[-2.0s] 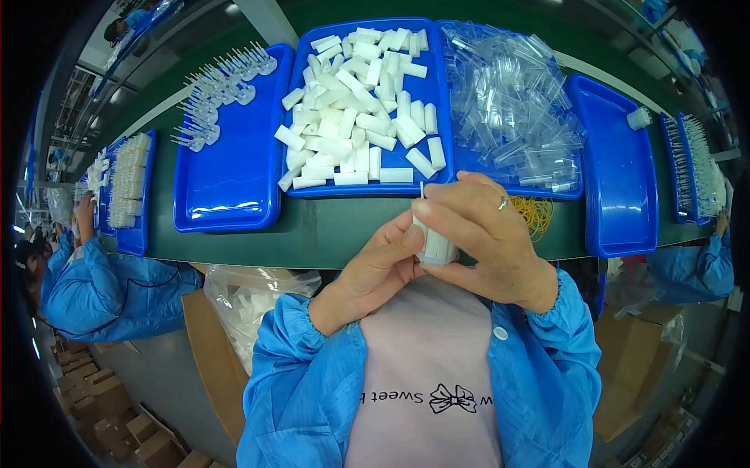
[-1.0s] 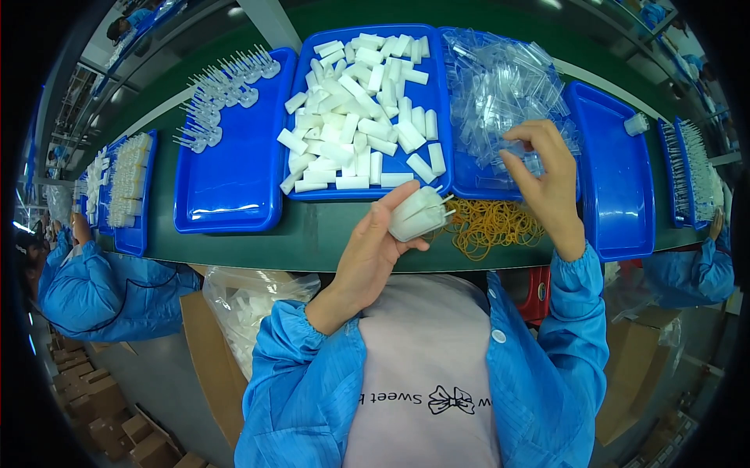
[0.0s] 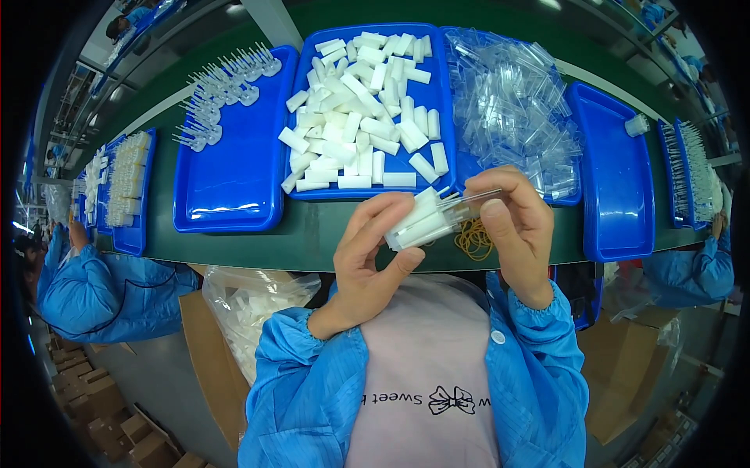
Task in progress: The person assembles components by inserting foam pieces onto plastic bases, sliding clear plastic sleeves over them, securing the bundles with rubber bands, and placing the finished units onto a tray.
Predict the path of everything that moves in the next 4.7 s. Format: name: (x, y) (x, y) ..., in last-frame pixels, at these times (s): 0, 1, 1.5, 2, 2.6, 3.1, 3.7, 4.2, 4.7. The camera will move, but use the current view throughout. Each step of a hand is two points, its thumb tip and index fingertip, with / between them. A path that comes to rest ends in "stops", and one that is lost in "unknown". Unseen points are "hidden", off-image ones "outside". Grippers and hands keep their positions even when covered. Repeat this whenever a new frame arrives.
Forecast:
white foam bundle on pronged base: (420, 220) (428, 222) (433, 233) (433, 245) (432, 227) (425, 209) (390, 208) (360, 208) (374, 220)
clear plastic sleeve: (471, 201) (475, 204) (465, 242) (448, 253) (447, 235) hidden hidden hidden hidden
clear plastic sleeve: hidden hidden hidden hidden hidden (526, 187) (520, 224) stops
left hand: (419, 254)/(407, 200) (404, 245)/(392, 196) (415, 266)/(403, 218) (416, 279)/(408, 229) (415, 261)/(403, 216) (409, 232)/(389, 183) (377, 239)/(356, 190) (345, 232)/(326, 188) (351, 248)/(343, 198)
right hand: (467, 214)/(473, 185) (483, 209)/(484, 180) (484, 242)/(496, 226) (462, 260)/(476, 246) (467, 240)/(472, 218) (531, 196)/(533, 182) (496, 296)/(502, 277) (413, 257)/(412, 245) (426, 258)/(425, 250)

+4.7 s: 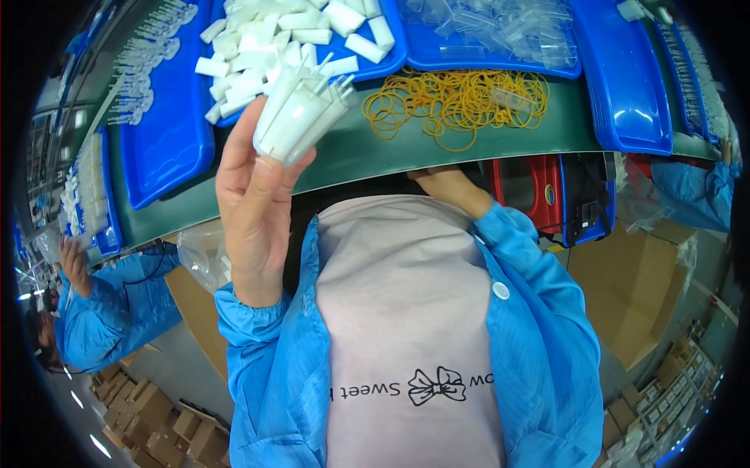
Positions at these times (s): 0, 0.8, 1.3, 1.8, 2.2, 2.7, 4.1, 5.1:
white foam bundle on pronged base: (299, 117) (290, 99) (302, 88) (296, 101) (296, 116) (319, 121) (328, 129) (351, 105)
clear plastic sleeve: hidden hidden (399, 34) (389, 41) (388, 24) (399, 56) (374, 106) hidden
left hand: (268, 157)/(261, 104) (261, 129)/(259, 95) (274, 120)/(276, 83) (266, 136)/(265, 93) (298, 154)/(268, 108) (331, 170)/(290, 110) (344, 170)/(317, 112) (340, 134)/(330, 127)
right hand: (405, 165)/(403, 157) (413, 63)/(409, 23) (435, 47)/(421, 28) (385, 49)/(392, 23) (384, 25)/(381, 9) (397, 38)/(400, 1) (373, 93)/(383, 65) (369, 143)/(332, 42)

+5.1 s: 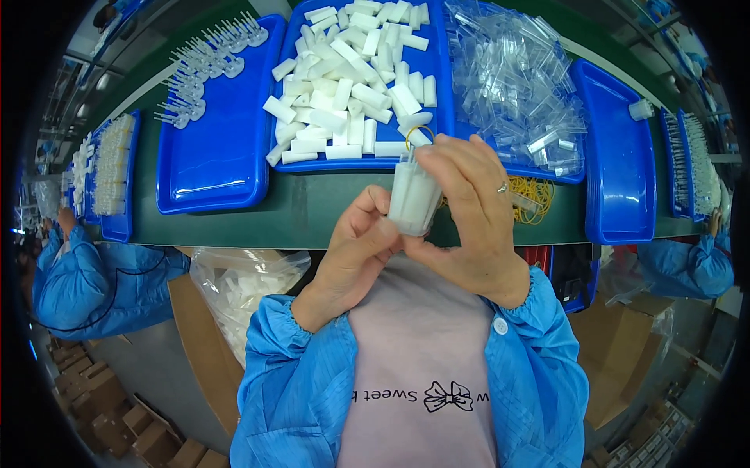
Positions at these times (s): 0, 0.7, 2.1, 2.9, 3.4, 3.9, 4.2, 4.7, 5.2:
white foam bundle on pronged base: (414, 199) (406, 194) (438, 233) (440, 235) (442, 238) (439, 238) (440, 243) (434, 238) (457, 232)
clear plastic sleeve: hidden (526, 203) (512, 243) (506, 239) (501, 242) (484, 241) (473, 250) (461, 247) (473, 205)
left hand: (400, 220)/(388, 207) (401, 207)/(396, 168) (429, 279)/(421, 216) (433, 284)/(425, 220) (436, 278)/(435, 228) (433, 271)/(441, 236) (432, 274)/(442, 243) (425, 266)/(437, 240) (441, 230)/(462, 220)
right hand: (417, 228)/(422, 155) (512, 210)/(520, 182) (513, 258)/(530, 227) (511, 236)/(522, 221) (504, 239)/(516, 226) (502, 235)/(512, 221) (497, 241)/(503, 226) (484, 241)/(492, 230) (496, 207)/(503, 156)

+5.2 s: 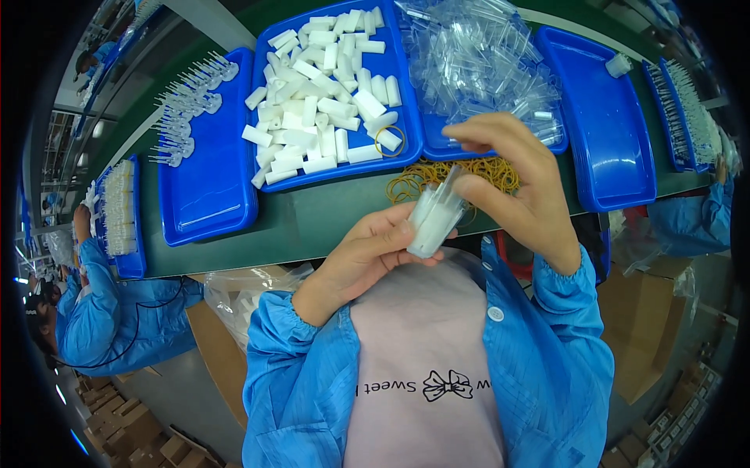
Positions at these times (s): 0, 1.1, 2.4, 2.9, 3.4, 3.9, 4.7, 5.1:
white foam bundle on pronged base: (434, 222) (418, 229) (420, 237) (425, 239) (430, 240) (429, 244) (427, 245) (422, 249)
clear plastic sleeve: (446, 193) (420, 188) (434, 182) (433, 198) (433, 213) (429, 218) stops
left hand: (413, 222)/(442, 210) (409, 234)/(448, 208) (425, 253)/(461, 215) (433, 259)/(466, 219) (440, 266)/(463, 236) (444, 269)/(461, 248) (414, 240)/(463, 230) (402, 247)/(454, 232)
right hand: (460, 190)/(457, 138) (439, 238)/(425, 138) (431, 143)/(439, 152) (422, 161)/(428, 164) (417, 182)/(425, 180) (409, 187)/(422, 185) (427, 194)/(439, 189) (427, 194)/(435, 192)

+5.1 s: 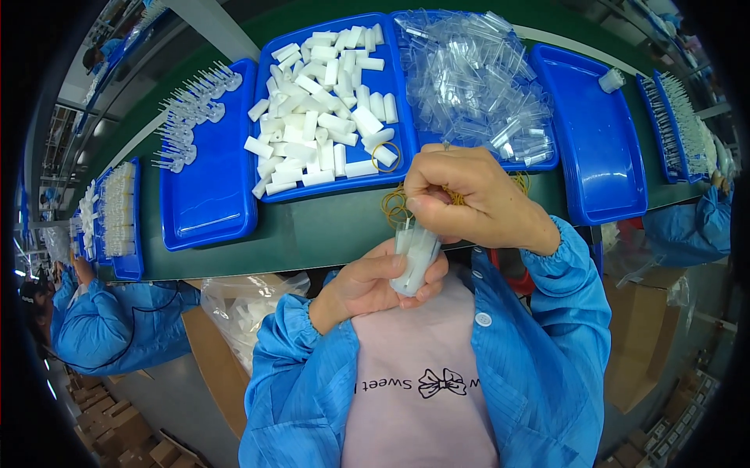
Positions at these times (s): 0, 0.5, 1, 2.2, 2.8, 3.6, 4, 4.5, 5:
white foam bundle on pronged base: (415, 260) (412, 253) (405, 250) (386, 242) (394, 234) (382, 210) (376, 207) (353, 212) (323, 197)
clear plastic sleeve: (420, 233) (413, 230) (402, 229) (377, 218) (385, 210) (369, 178) (367, 195) hidden hidden
left hand: (395, 257)/(445, 244) (392, 249)/(442, 236) (381, 248)/(437, 233) (358, 236)/(417, 225) (363, 230)/(418, 212) (343, 186)/(402, 182) (338, 185)/(393, 175) (338, 188)/(371, 173) (357, 207)/(334, 149)
right hand: (420, 208)/(427, 206) (406, 197)/(414, 195) (392, 195)/(403, 197) (362, 184)/(374, 183) (371, 181)/(385, 179) (395, 247)/(346, 149) (388, 242)/(340, 155) (379, 223)/(334, 157) (387, 145)/(390, 141)

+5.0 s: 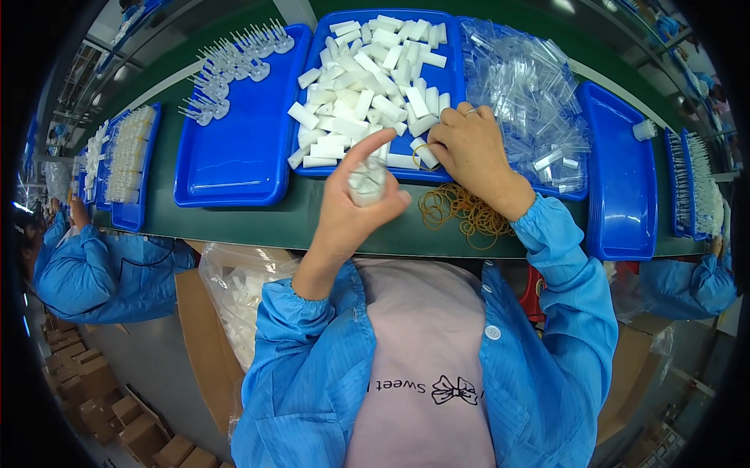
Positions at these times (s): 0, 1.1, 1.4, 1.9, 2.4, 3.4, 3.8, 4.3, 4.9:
white foam bundle on pronged base: (367, 183) (398, 179) (412, 200) (456, 239) (618, 157) (646, 125) (651, 132) stops
yellow rubber band: (427, 156) (439, 224) (452, 217) (544, 186) (608, 164) hidden hidden hidden hidden
translucent pronged plastic base: (200, 118) (200, 118) (200, 118) (200, 118) (200, 118) (200, 118) (200, 118) (197, 113) (223, 132)
left hand: (405, 199)/(388, 136) (383, 155)/(419, 155) (347, 166)/(456, 149) (451, 213)/(477, 160) (375, 175)/(403, 152) (234, 154)/(252, 148) (210, 131)/(202, 117) (205, 119)/(201, 113) (213, 149)/(213, 131)
right hand: (434, 145)/(438, 141) (473, 284)/(482, 267) (512, 223)/(496, 170) (439, 253)/(438, 220) (603, 181)/(616, 145) (634, 127)/(646, 107) (644, 114)/(653, 99) (475, 90)/(472, 78) (446, 119)/(441, 104)

